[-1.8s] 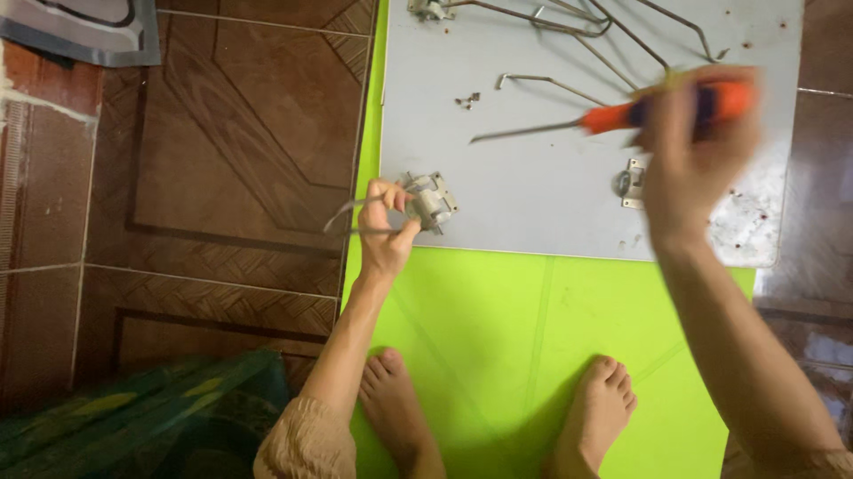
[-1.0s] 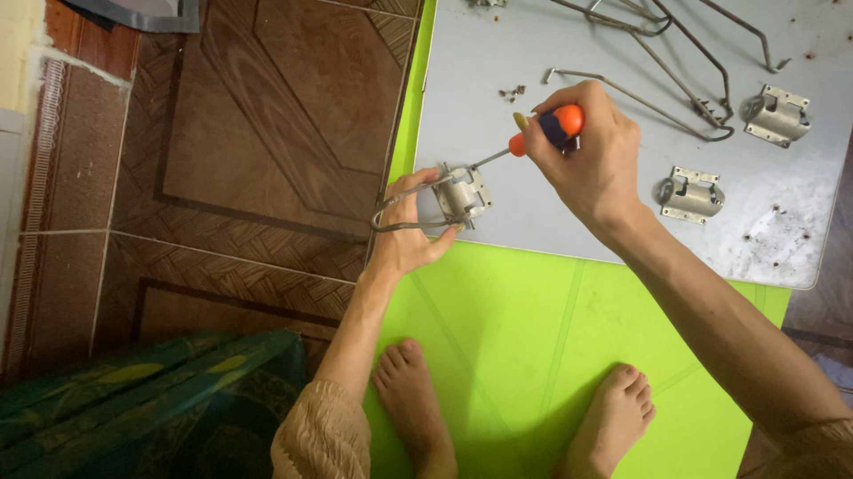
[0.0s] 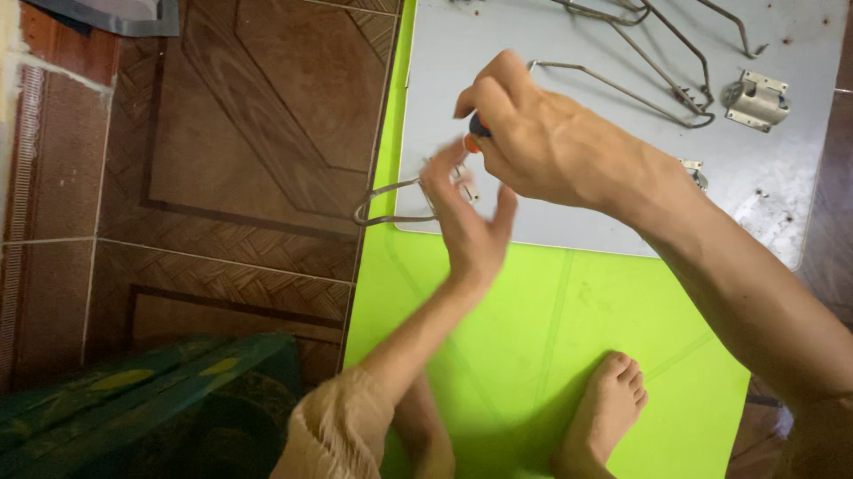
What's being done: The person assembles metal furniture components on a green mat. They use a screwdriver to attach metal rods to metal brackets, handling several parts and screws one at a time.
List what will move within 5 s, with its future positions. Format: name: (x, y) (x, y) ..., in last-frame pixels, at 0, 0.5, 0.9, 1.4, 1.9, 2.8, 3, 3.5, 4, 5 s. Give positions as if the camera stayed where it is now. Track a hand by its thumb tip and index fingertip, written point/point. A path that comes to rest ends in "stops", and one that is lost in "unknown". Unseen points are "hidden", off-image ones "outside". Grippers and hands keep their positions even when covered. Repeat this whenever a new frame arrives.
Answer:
orange and blue screwdriver: (476, 134) (465, 134) (480, 124) (488, 129) (485, 127) (479, 120) (479, 125) (455, 138) (471, 118) (633, 117)
left hand: (507, 189)/(461, 149) (479, 136)/(460, 122) (490, 145)/(468, 119) (497, 152)/(466, 115) (499, 149)/(470, 111) (481, 140)/(463, 135) (489, 145)/(474, 128) (466, 140)/(457, 145) (487, 144)/(461, 128) (491, 124)/(471, 104)
right hand: (480, 148)/(481, 116) (442, 140)/(459, 97) (455, 134)/(515, 111) (466, 129)/(508, 113) (468, 140)/(503, 112) (466, 134)/(479, 102) (477, 135)/(482, 114) (442, 152)/(451, 124) (458, 140)/(494, 109) (687, 92)/(688, 110)

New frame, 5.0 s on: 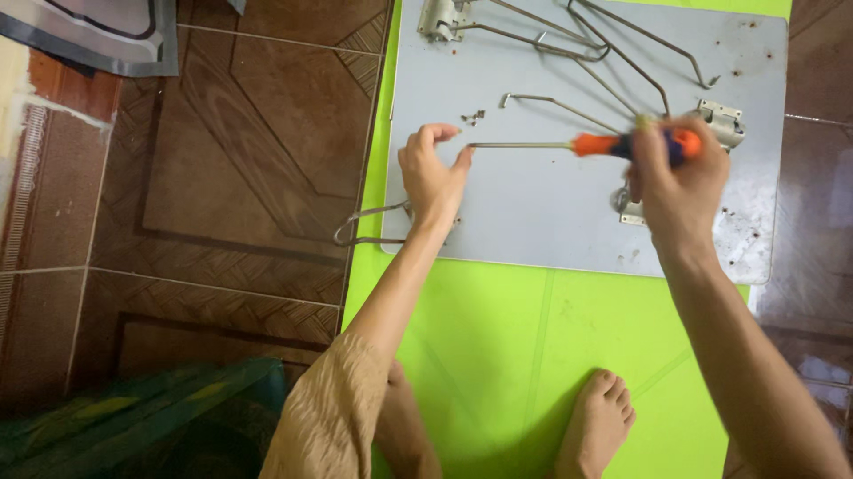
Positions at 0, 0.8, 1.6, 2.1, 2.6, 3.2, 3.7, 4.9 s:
orange and blue screwdriver: (597, 145) (642, 170) (677, 173) (676, 169) (677, 166) (551, 167) (485, 161) (481, 168)
small screw: (465, 118) (473, 123) (516, 160) (516, 165) (512, 166) hidden hidden hidden
left hand: (470, 151)/(450, 134) (467, 128)/(464, 120) (507, 164)/(502, 156) (508, 169)/(502, 162) (508, 170)/(501, 160) (520, 197)/(516, 168) (481, 192)/(480, 177) (492, 198)/(471, 174)
right hand: (643, 122)/(646, 137) (713, 163)/(685, 189) (777, 150)/(740, 186) (778, 141)/(752, 173) (789, 127)/(746, 176) (557, 134)/(592, 144) (460, 147)/(499, 142) (449, 160)/(493, 152)

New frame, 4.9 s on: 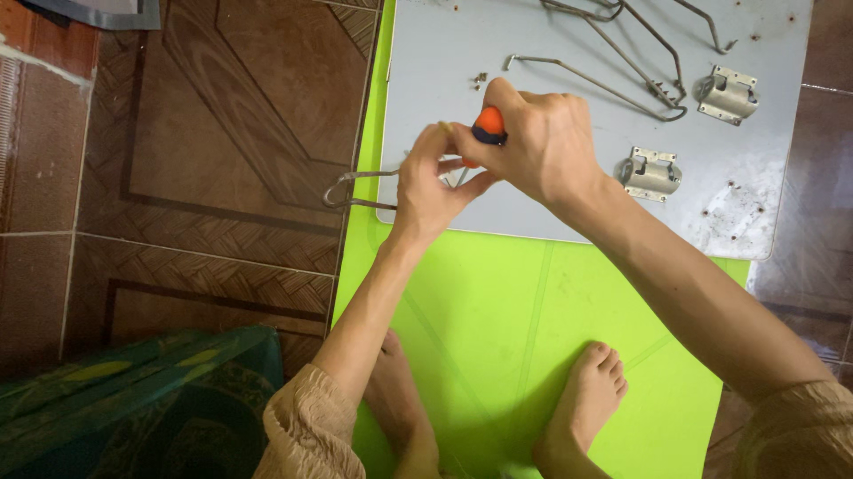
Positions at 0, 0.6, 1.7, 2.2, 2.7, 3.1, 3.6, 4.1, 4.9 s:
orange and blue screwdriver: (484, 137) (486, 152) (494, 150) (473, 146) (473, 145) (481, 151) (465, 170) (488, 172) (493, 170)
left hand: (494, 171)/(473, 144) (496, 179)/(473, 145) (495, 180)/(476, 126) (475, 170)/(456, 155) (481, 172)/(464, 157) (479, 174)/(464, 161) (483, 176)/(479, 162) (492, 183)/(496, 154) (490, 191)/(482, 168)
right hand: (451, 128)/(498, 120) (463, 146)/(525, 136) (485, 171)/(511, 142) (473, 172)/(476, 132) (448, 150)/(508, 141) (477, 174)/(462, 131) (451, 154)/(490, 153) (470, 186)/(501, 162) (470, 160)/(513, 152)

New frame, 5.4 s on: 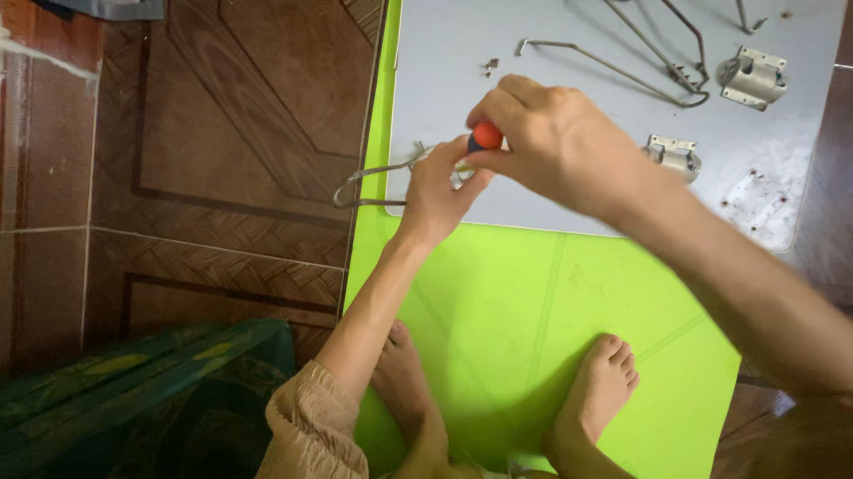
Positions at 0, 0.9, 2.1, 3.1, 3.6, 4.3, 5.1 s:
orange and blue screwdriver: (482, 140) (491, 156) (491, 155) (594, 138) (563, 198) (567, 172) (567, 172)
metal hinge bracket: (673, 158) (673, 158) (673, 158) (673, 158) (673, 158) (690, 159) (561, 102)
left hand: (490, 172)/(484, 153) (493, 176)/(479, 151) (490, 175)/(485, 152) (526, 179)/(526, 163) (520, 161)/(519, 162) (552, 181)/(553, 155) (488, 99)/(545, 81)
right hand: (477, 162)/(492, 131) (471, 156)/(516, 142) (489, 177)/(480, 143) (585, 154)/(621, 119) (567, 240)/(579, 219) (627, 167)/(693, 145) (569, 70)/(627, 0)

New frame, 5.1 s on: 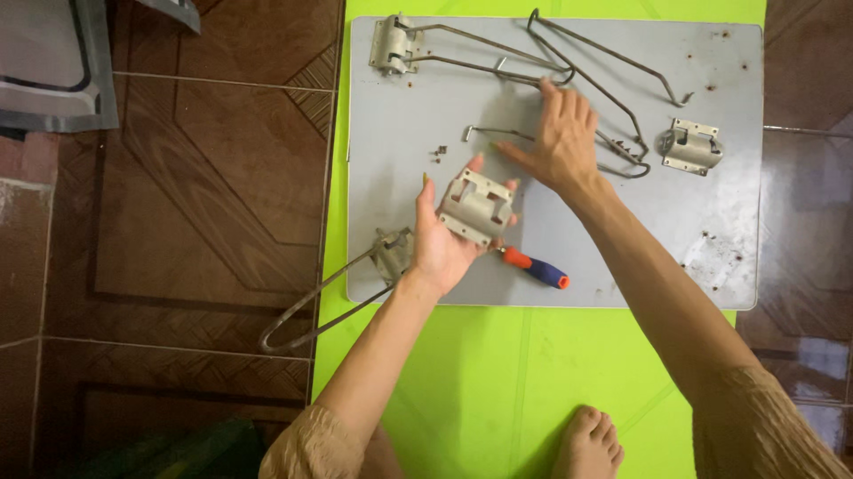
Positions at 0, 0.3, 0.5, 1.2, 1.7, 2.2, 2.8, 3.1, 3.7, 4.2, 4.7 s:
metal hinge bracket: (476, 206) (457, 221) (455, 229) (446, 260) (442, 264) (439, 272) (441, 283) (441, 282) (439, 282) (439, 288) (444, 288)
bent metal hairpin leg: (533, 122) (555, 149) (577, 162) (593, 233) (601, 256) (597, 264) (593, 274) (585, 283) (586, 286) (590, 280) (594, 273)
left hand: (428, 179)/(480, 158) (403, 187)/(469, 178) (393, 188)/(468, 189) (405, 183)/(485, 205) (414, 180)/(485, 208) (412, 182)/(480, 214) (421, 182)/(487, 232) (417, 187)/(478, 224) (418, 180)/(482, 235) (436, 185)/(487, 242) (444, 183)/(501, 243)
right hand: (506, 140)/(548, 80) (532, 154)/(538, 100) (547, 155)/(537, 132) (517, 256)/(557, 193) (497, 266)/(537, 237) (496, 274)/(535, 255) (491, 272)/(532, 263) (486, 277)/(525, 262) (488, 280)/(523, 261) (525, 273)/(550, 253) (509, 266)/(542, 253)

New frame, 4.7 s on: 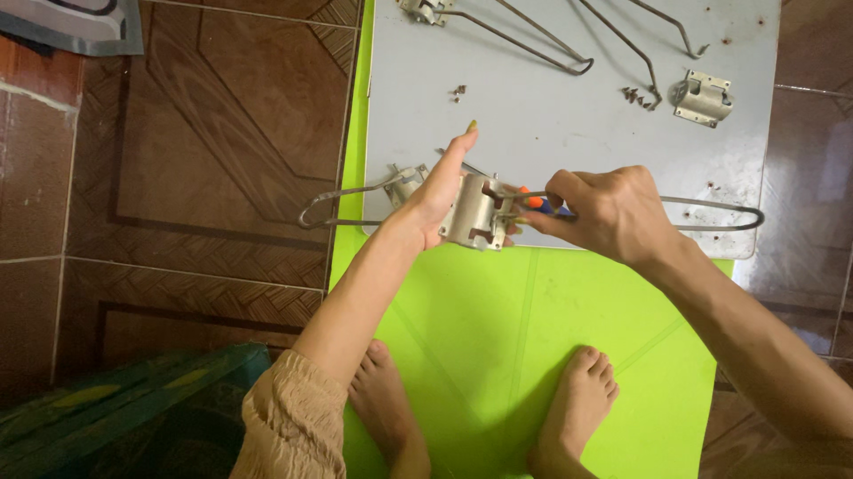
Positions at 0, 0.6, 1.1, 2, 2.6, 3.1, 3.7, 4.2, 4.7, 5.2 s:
metal hinge bracket: (477, 212) (477, 203) (478, 208) (483, 201) (482, 199) (496, 193) (593, 125) (671, 175) (681, 197) (682, 209)
bent metal hairpin leg: (624, 212) (622, 224) (632, 221) (619, 228) (607, 223) (628, 216) (559, 227) (558, 207) (597, 157) (611, 154)
left hand: (471, 130)/(523, 197) (478, 123)/(520, 188) (474, 130)/(528, 195) (478, 120)/(527, 184) (470, 113)/(524, 179) (486, 122)/(522, 174) (567, 181)/(560, 176) (613, 225)/(610, 173) (627, 204)/(660, 164) (637, 214)/(683, 175)
right hand: (531, 217)/(565, 205) (519, 218)/(560, 212) (520, 223)/(564, 214) (512, 229)/(555, 207) (526, 238)/(549, 177) (548, 227)/(556, 167) (587, 177)/(569, 169) (678, 218)/(657, 221) (710, 221)/(720, 217) (673, 245)/(712, 196)

